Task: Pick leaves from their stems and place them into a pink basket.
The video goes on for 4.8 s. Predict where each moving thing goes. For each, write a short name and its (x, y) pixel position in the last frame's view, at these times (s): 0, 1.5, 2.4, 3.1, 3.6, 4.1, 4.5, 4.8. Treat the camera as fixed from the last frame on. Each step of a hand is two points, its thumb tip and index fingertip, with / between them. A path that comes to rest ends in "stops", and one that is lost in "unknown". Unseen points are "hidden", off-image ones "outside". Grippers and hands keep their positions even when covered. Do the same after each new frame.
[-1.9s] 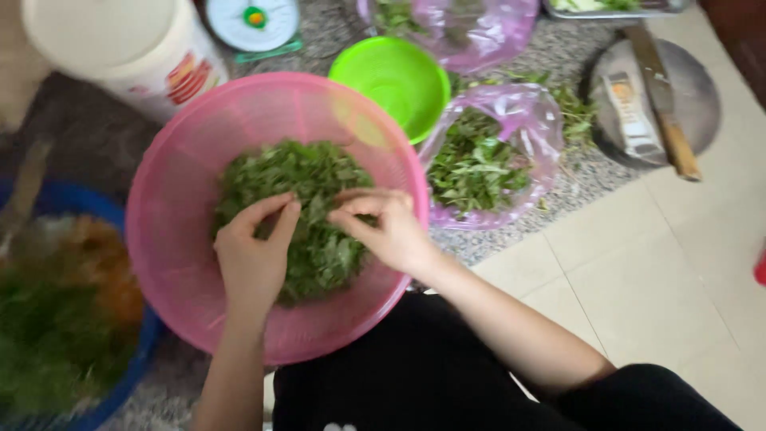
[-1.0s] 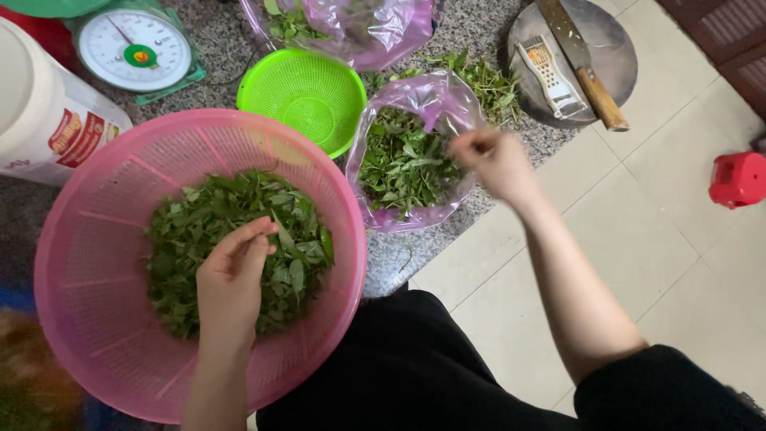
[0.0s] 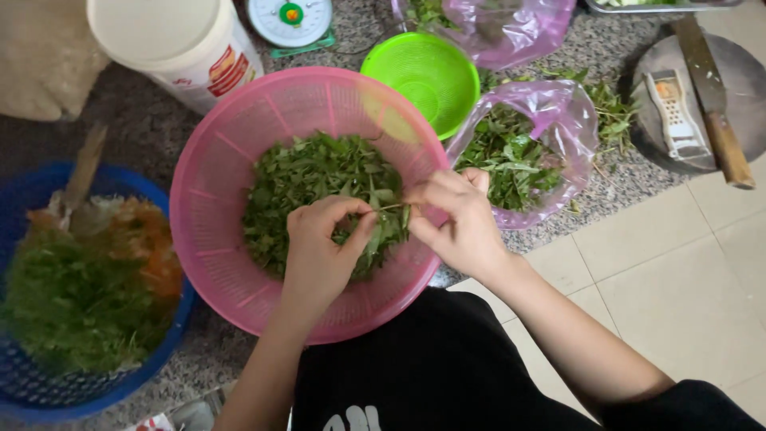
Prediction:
small thin herb sprig: (390, 208) (332, 205) (362, 195) (356, 202) (360, 193) hidden hidden hidden
left hand: (373, 220)/(366, 211) (322, 214)/(315, 209) (327, 208)/(324, 205) (340, 213)/(332, 213) (335, 206)/(327, 205) (377, 215)/(375, 192) (383, 210)/(380, 183) (391, 212)/(390, 186)
right hand: (411, 220)/(411, 206) (349, 210)/(342, 208) (383, 200)/(371, 185) (366, 205)/(365, 197) (381, 217)/(364, 170) (638, 105)/(639, 96) (535, 178)/(543, 179) (533, 188)/(536, 187)

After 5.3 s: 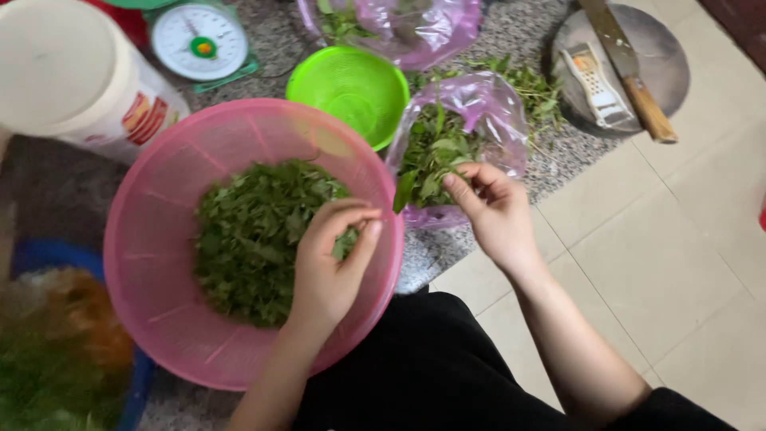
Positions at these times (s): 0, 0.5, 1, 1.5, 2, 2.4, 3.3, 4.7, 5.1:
long-leaved herb sprig: (429, 174) (323, 217) (325, 228) (324, 227) (321, 233) (341, 208) (262, 236) (281, 238) (270, 244)
left hand: (373, 226)/(374, 214) (317, 227)/(318, 217) (317, 245)/(313, 231) (315, 251)/(309, 231) (311, 260)/(302, 235) (290, 263)/(298, 241) (244, 279)/(238, 271) (261, 266)/(277, 260) (258, 269)/(267, 261)
right hand: (449, 182)/(449, 178) (342, 249)/(339, 228) (343, 217)/(338, 205) (353, 206)/(346, 201) (346, 229)/(348, 224) (383, 170)/(376, 180) (300, 207)/(309, 192) (296, 227)/(289, 226) (287, 219)/(273, 224)

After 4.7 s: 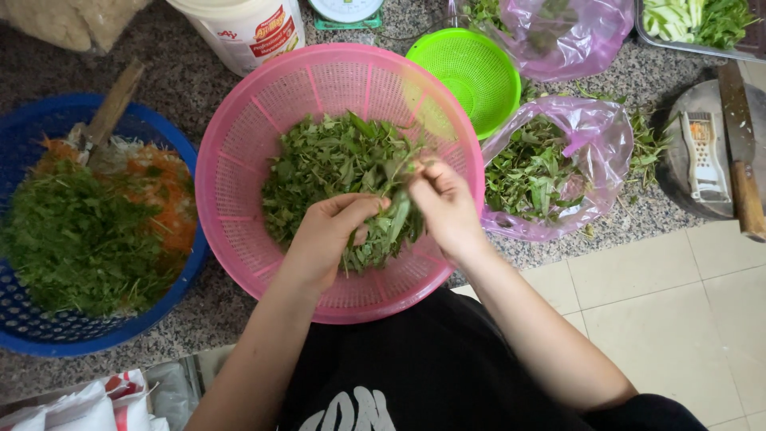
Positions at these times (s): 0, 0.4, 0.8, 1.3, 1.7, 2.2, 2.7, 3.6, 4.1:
long-leaved herb sprig: (396, 186) (390, 186) (397, 176) (415, 186) (384, 209) (412, 191) (406, 187) (407, 186) (409, 193)
left hand: (373, 203)/(385, 203) (370, 204)/(376, 201) (371, 209)/(377, 208) (395, 210)/(402, 207) (375, 191)/(397, 191) (394, 203)/(401, 164) (389, 203)/(393, 179) (383, 200)/(384, 200) (393, 199)/(396, 194)
right hand: (411, 181)/(405, 178) (419, 169)/(400, 169) (419, 165)/(410, 170) (441, 171)/(423, 170) (687, 128)/(697, 130) (443, 193)/(442, 178) (422, 193)/(422, 181) (452, 165)/(447, 161) (422, 180)/(412, 176)

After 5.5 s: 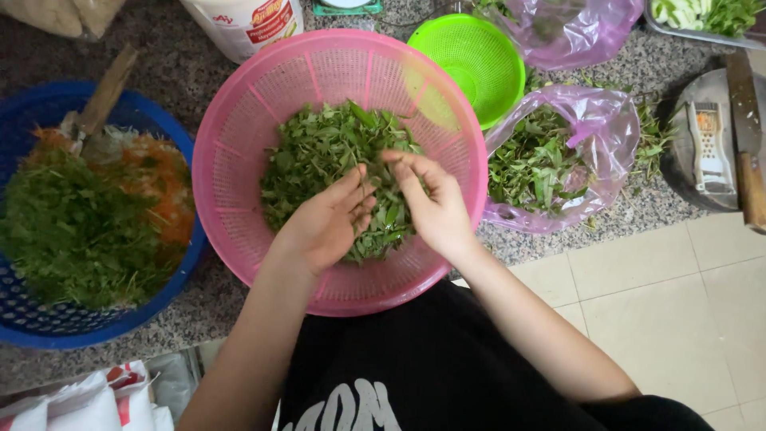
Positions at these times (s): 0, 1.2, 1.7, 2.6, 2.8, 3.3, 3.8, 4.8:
long-leaved herb sprig: (373, 177) (398, 164) hidden hidden hidden hidden hidden hidden
bunch of leafy herb sprigs: hidden hidden hidden (567, 171) (603, 168) (612, 160) (556, 171) (573, 160)
left hand: (352, 175)/(363, 174) (376, 159)/(383, 152) (384, 175)/(388, 149) (404, 204)/(391, 157) (422, 205)/(413, 159) (447, 219)/(445, 181) (507, 212)/(517, 219) (544, 186)/(528, 190)
right hand: (399, 170)/(387, 158) (419, 171)/(410, 163) (682, 136)/(701, 127) (595, 183)/(599, 174) (646, 166)/(655, 154) (649, 164)/(654, 161) (615, 157)/(618, 161) (614, 173)/(612, 173)

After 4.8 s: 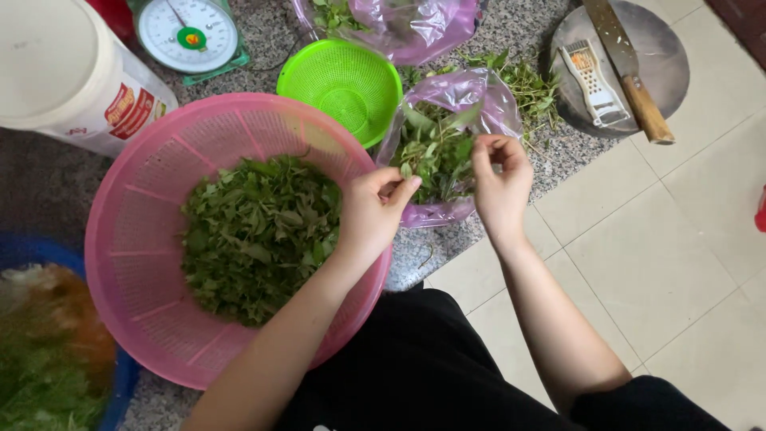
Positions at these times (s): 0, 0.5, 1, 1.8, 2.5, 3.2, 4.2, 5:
bunch of leafy herb sprigs: (436, 146) (428, 142) (427, 144) (425, 140) (389, 148) (232, 222) (158, 259) (172, 251)
left hand: (417, 181)/(409, 189) (414, 178)/(409, 170) (415, 180)/(411, 170) (395, 173)/(405, 166) (376, 187)/(386, 179) (252, 268)/(267, 255) (199, 294)/(198, 284) (197, 278)/(209, 265)
right hand: (478, 143)/(477, 143) (468, 149)/(464, 143) (457, 159)/(463, 156) (541, 99)/(544, 92) (404, 162)/(410, 144) (250, 227)/(248, 219) (195, 288)/(180, 278) (212, 264)/(203, 258)

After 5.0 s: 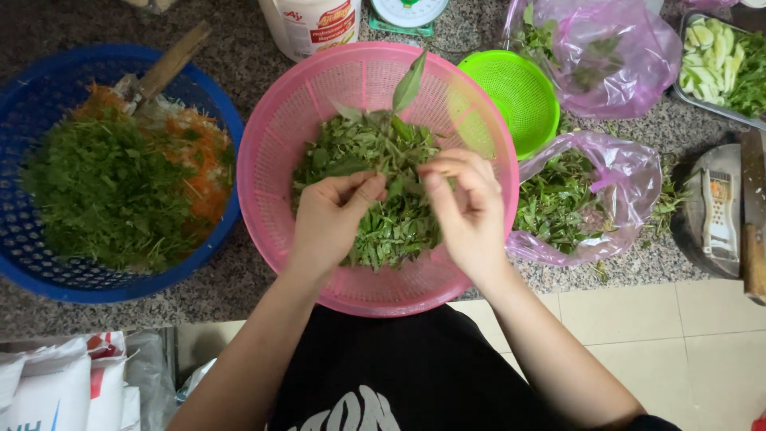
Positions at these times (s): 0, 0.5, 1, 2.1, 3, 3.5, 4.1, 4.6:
bunch of leafy herb sprigs: (385, 150) (395, 157) (396, 152) (404, 170) (408, 165) (427, 167) (418, 168) (417, 152)
left hand: (377, 183)/(381, 178) (390, 196)/(391, 188) (392, 188)/(394, 183) (387, 211)/(390, 203) (377, 205)/(389, 203) (387, 214)/(393, 211) (355, 187)/(369, 190) (366, 197)/(380, 198)
right hand: (427, 180)/(425, 171) (408, 202)/(416, 190) (419, 199)/(418, 195) (435, 167)/(438, 157) (429, 169)/(428, 157) (420, 174)/(426, 165) (463, 182)/(467, 175) (428, 161)/(430, 150)

